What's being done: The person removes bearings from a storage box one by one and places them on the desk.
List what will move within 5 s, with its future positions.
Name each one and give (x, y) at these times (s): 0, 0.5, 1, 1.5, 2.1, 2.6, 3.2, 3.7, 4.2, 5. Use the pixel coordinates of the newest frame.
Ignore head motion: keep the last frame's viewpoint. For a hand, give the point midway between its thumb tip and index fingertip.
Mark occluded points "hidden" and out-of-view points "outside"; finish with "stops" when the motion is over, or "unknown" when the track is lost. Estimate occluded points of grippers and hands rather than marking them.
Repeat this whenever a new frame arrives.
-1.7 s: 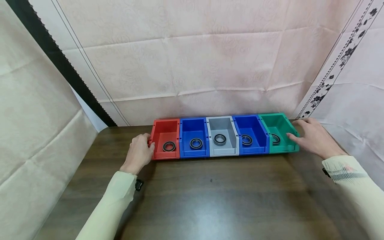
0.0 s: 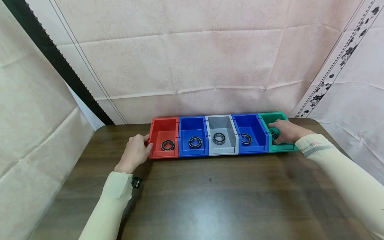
steel ring bearing with black seal: (274, 138) (273, 135) (273, 136) (274, 135) (277, 134) (281, 135) (287, 143) (289, 152) (287, 160) (285, 164)
right hand: (270, 135) (269, 139) (270, 139) (269, 139) (273, 140) (276, 141) (280, 147) (282, 157) (280, 164) (278, 168)

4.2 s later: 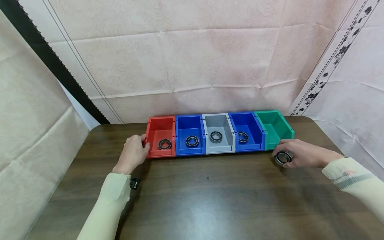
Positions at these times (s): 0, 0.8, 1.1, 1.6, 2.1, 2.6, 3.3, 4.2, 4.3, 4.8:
right hand: (276, 162) (274, 166) (273, 166) (273, 158) (269, 145) (262, 136) (247, 129) (237, 135) stops

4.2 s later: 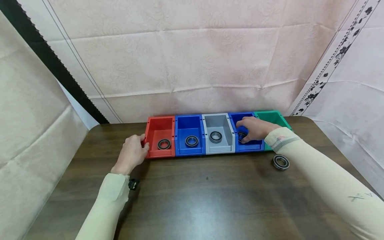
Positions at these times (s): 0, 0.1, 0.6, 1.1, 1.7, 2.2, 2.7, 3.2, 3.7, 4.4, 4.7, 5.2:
steel ring bearing with black seal: (242, 138) (242, 138) (241, 135) (241, 136) (244, 134) (250, 135) (253, 142) (254, 154) (251, 162) stops
right hand: (237, 135) (237, 135) (237, 136) (237, 137) (240, 138) (246, 140) (247, 148) (248, 160) (246, 167) (245, 169) (243, 163) (236, 144)

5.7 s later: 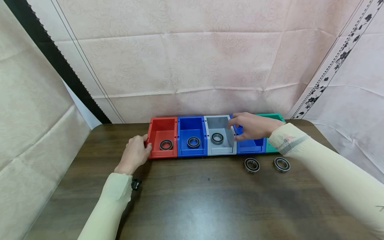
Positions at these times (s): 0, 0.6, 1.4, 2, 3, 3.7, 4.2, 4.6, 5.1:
steel ring bearing with black seal: (217, 139) (217, 139) (215, 138) (215, 139) (218, 135) (223, 136) (224, 144) (224, 155) (222, 166)
right hand: (229, 136) (216, 137) (212, 139) (213, 141) (215, 139) (218, 142) (219, 150) (220, 161) (218, 172)

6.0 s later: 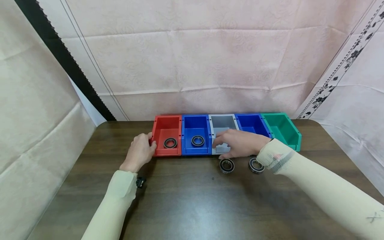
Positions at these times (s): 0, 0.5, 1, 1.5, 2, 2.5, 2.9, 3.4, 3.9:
steel ring bearing with black seal: (197, 141) (197, 141) (197, 141) (195, 141) (193, 142) (194, 141) (194, 138) (196, 133) (195, 144)
right hand: (214, 155) (205, 140) (196, 138) (193, 141) (191, 143) (191, 143) (191, 142) (192, 138) (190, 150)

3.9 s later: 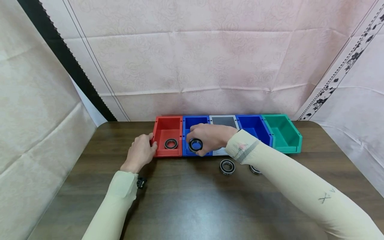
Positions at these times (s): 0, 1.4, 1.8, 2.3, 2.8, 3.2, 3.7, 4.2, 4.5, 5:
steel ring bearing with black seal: (196, 145) (197, 169) stops
left hand: (155, 141) (155, 142) (155, 142) (155, 142) (154, 136) (167, 141) (173, 141) (173, 144) (173, 144) (171, 140)
right hand: (191, 150) (193, 174) (192, 173) (230, 144) (284, 127) (297, 129) (300, 134) stops

